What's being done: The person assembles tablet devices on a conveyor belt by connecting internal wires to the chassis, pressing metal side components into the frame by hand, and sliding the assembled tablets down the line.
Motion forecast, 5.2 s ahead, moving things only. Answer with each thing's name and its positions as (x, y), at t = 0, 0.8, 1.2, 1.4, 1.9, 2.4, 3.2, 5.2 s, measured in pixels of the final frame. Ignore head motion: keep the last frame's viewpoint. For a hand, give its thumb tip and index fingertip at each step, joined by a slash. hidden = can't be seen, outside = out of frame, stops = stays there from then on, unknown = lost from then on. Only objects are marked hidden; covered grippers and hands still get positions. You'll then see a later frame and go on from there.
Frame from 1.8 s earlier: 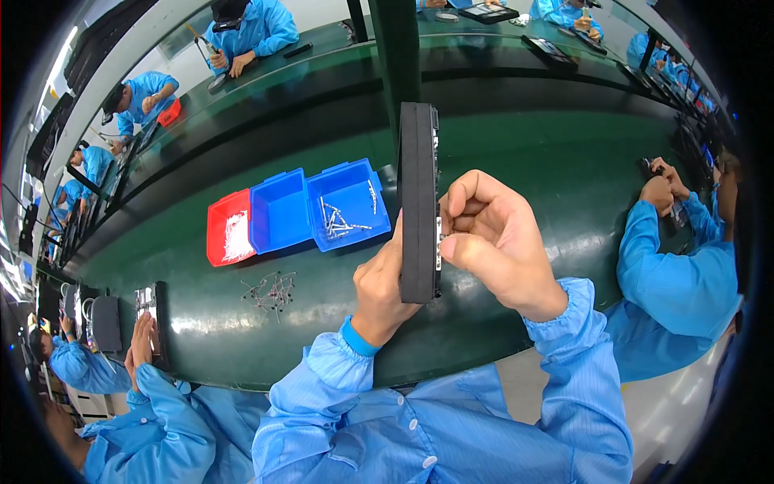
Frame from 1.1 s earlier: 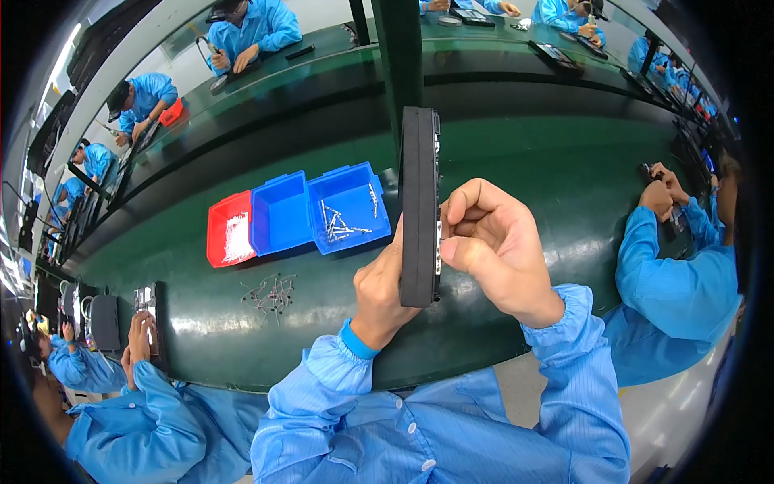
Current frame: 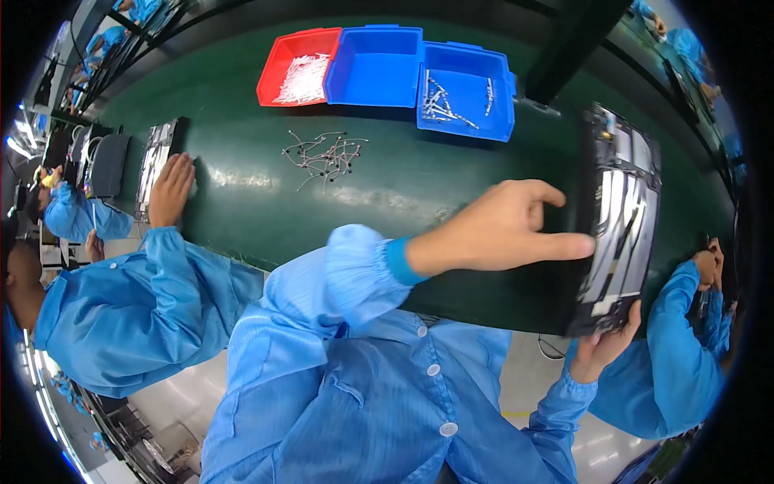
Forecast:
black tablet chassis with exposed internals: (614, 220) (600, 80) (614, 84) (614, 84) (598, 76) (472, 8) stops
thin wire with black tip: hidden hidden hidden (514, 186) (509, 185) (505, 172) (508, 173) (511, 185)
left hand: (570, 243)/(556, 218) (343, 130)/(345, 125) (424, 146)/(429, 142) (502, 177)/(510, 173) (500, 171)/(507, 173) (492, 167)/(500, 166) (494, 171)/(498, 164) (501, 187)/(507, 175)
right hand: (637, 303)/(625, 281) (616, 131)/(609, 124) (588, 151)/(582, 141) (548, 159)/(535, 154) (576, 117)/(584, 107) (511, 180)/(506, 171) (515, 188)/(521, 182) (517, 197)/(522, 192)

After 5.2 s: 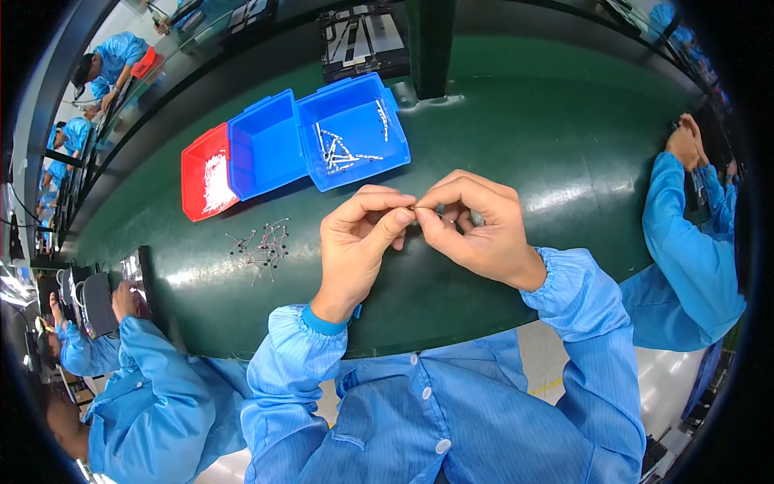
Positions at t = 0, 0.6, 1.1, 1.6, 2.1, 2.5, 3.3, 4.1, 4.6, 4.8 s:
black tablet chassis with exposed internals: hidden hidden (617, 42) (617, 42) (617, 42) (606, 31) (529, 178) (470, 274) (460, 293) (460, 293)
thin wire with black tip: (415, 208) (427, 203) (428, 224) (433, 223) (435, 224) (436, 224) (452, 229) (479, 262) (419, 275) (417, 279)
left hand: (406, 215)/(409, 199) (406, 206)/(407, 198) (413, 226)/(413, 222) (411, 225)/(411, 222) (412, 226)/(410, 221) (415, 225)/(413, 218) (428, 230)/(430, 221) (466, 272)/(463, 263) (398, 282)/(396, 270) (395, 282)/(395, 273)
right hand: (426, 217)/(427, 211) (467, 187)/(469, 184) (486, 115)/(486, 123) (538, 82)/(534, 88) (629, 84)/(645, 90) (618, 67)/(617, 75) (516, 304)/(498, 272) (485, 198)/(487, 175) (437, 286)/(432, 254) (423, 290)/(418, 276)

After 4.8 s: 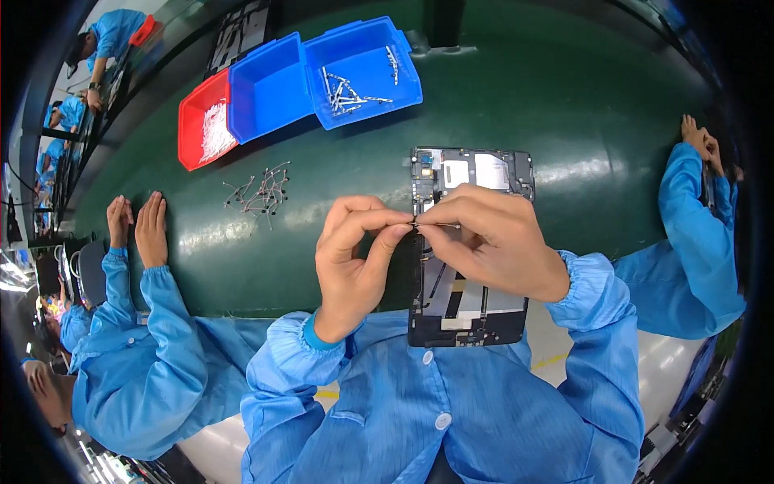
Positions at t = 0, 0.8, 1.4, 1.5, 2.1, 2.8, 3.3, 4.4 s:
thin wire with black tip: (426, 224) (415, 200) (414, 203) (414, 202) (415, 204) (428, 195) hidden hidden
left hand: (401, 227)/(401, 216) (404, 203)/(400, 205) (402, 203)/(398, 206) (402, 204)/(399, 206) (402, 210)/(395, 206) (419, 202)/(410, 195) (405, 181)/(398, 180) (378, 155)/(377, 156)
right hand: (432, 235)/(427, 218) (432, 213)/(435, 205) (430, 216)/(436, 211) (430, 217)/(436, 211) (434, 217)/(442, 210) (450, 183)/(456, 179) (364, 93)/(361, 88) (362, 79)/(368, 78)

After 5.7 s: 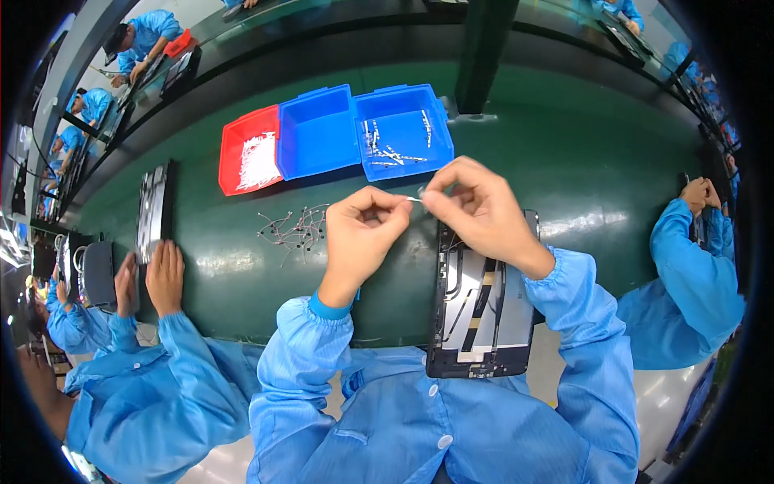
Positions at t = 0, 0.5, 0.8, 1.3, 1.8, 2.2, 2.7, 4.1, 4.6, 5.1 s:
black tablet chassis with exposed internals: (484, 294) (484, 294) (484, 294) (484, 298) (485, 146) (478, 151) (499, 151) (490, 157) (500, 154) (498, 151)
small silver side-button strip: (414, 198) (483, 166) (519, 203) (529, 238) (599, 161) (551, 195) (553, 200) hidden (552, 203) (553, 199)
left hand: (403, 203)/(401, 201) (246, 165)/(263, 169) (380, 243)/(377, 218) (486, 283)/(486, 286) (489, 218)/(495, 186) (491, 214)/(496, 178) (490, 213)/(494, 172) (496, 217)/(501, 176) (496, 215)/(501, 176) (494, 214)/(498, 181)
right hand: (430, 199)/(432, 197) (492, 162)/(489, 165) (527, 202)/(523, 204) (538, 239)/(537, 240) (609, 161)/(601, 161) (557, 197)/(560, 193) (557, 202)/(563, 200) unknown

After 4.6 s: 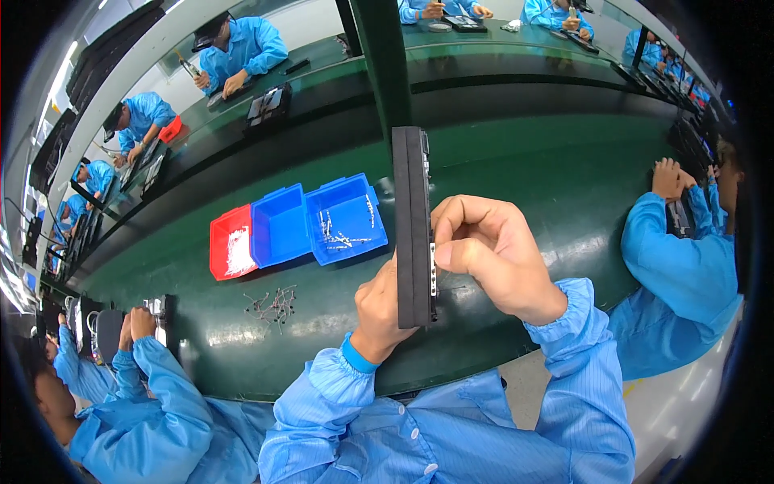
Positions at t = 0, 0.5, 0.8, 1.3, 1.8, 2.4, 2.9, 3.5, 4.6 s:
black tablet chassis with exposed internals: (414, 227) (414, 225) (410, 223) (411, 225) (409, 226) (409, 224) (414, 224) (372, 226) (452, 119)
left hand: (428, 279)/(419, 246) (428, 278)/(419, 250) (431, 282)/(420, 253) (430, 283)/(421, 257) (428, 284)/(420, 260) (426, 276)/(413, 239) (431, 272)/(407, 230) (412, 282)/(403, 268) (249, 308)/(246, 304)
right hand: (442, 253)/(439, 253) (443, 243)/(442, 234) (437, 262)/(437, 222) (436, 288)/(441, 233) (435, 246)/(434, 215) (441, 248)/(437, 209) (441, 273)/(443, 210) (536, 226)/(526, 202) (483, 147)/(481, 139)

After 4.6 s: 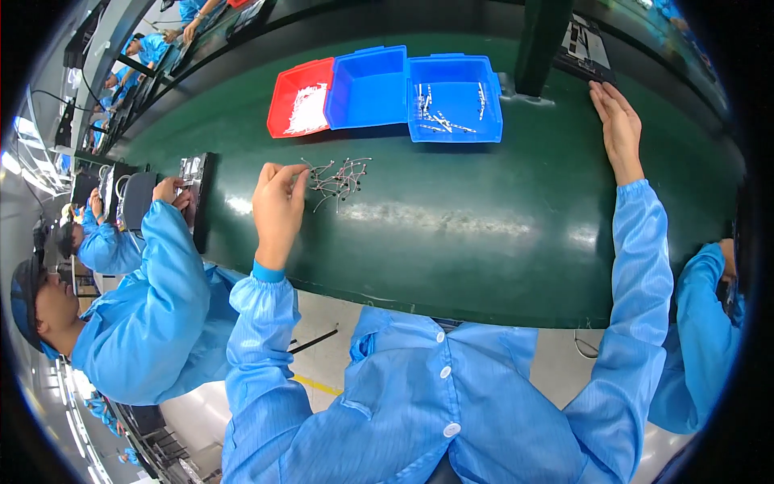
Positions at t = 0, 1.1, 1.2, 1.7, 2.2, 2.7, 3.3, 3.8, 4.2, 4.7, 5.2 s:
black tablet chassis with exposed internals: (583, 51) (522, 22) stops
thin wire with black tip: (310, 168) (509, 175) (511, 176) (513, 177) (511, 179) (516, 182) (516, 187) stops
left hand: (305, 174)/(303, 170) (499, 181)/(501, 171) (496, 180)/(499, 172) (492, 190)/(490, 184) (497, 186)/(497, 178) (491, 184)/(493, 176) (507, 191)/(509, 173) (510, 194)/(510, 184) (509, 195)/(510, 184) (509, 198)/(514, 189) (497, 187)/(500, 178)
right hand: (606, 94)/(604, 85) (518, 197)/(525, 171) (524, 192)/(529, 179) (531, 178)/(540, 168) (521, 196)/(526, 175) (527, 196)/(531, 174) (524, 196)/(524, 191) (524, 200)/(528, 190) (526, 200)/(529, 192) (522, 206)/(525, 200) (535, 202)/(540, 198)

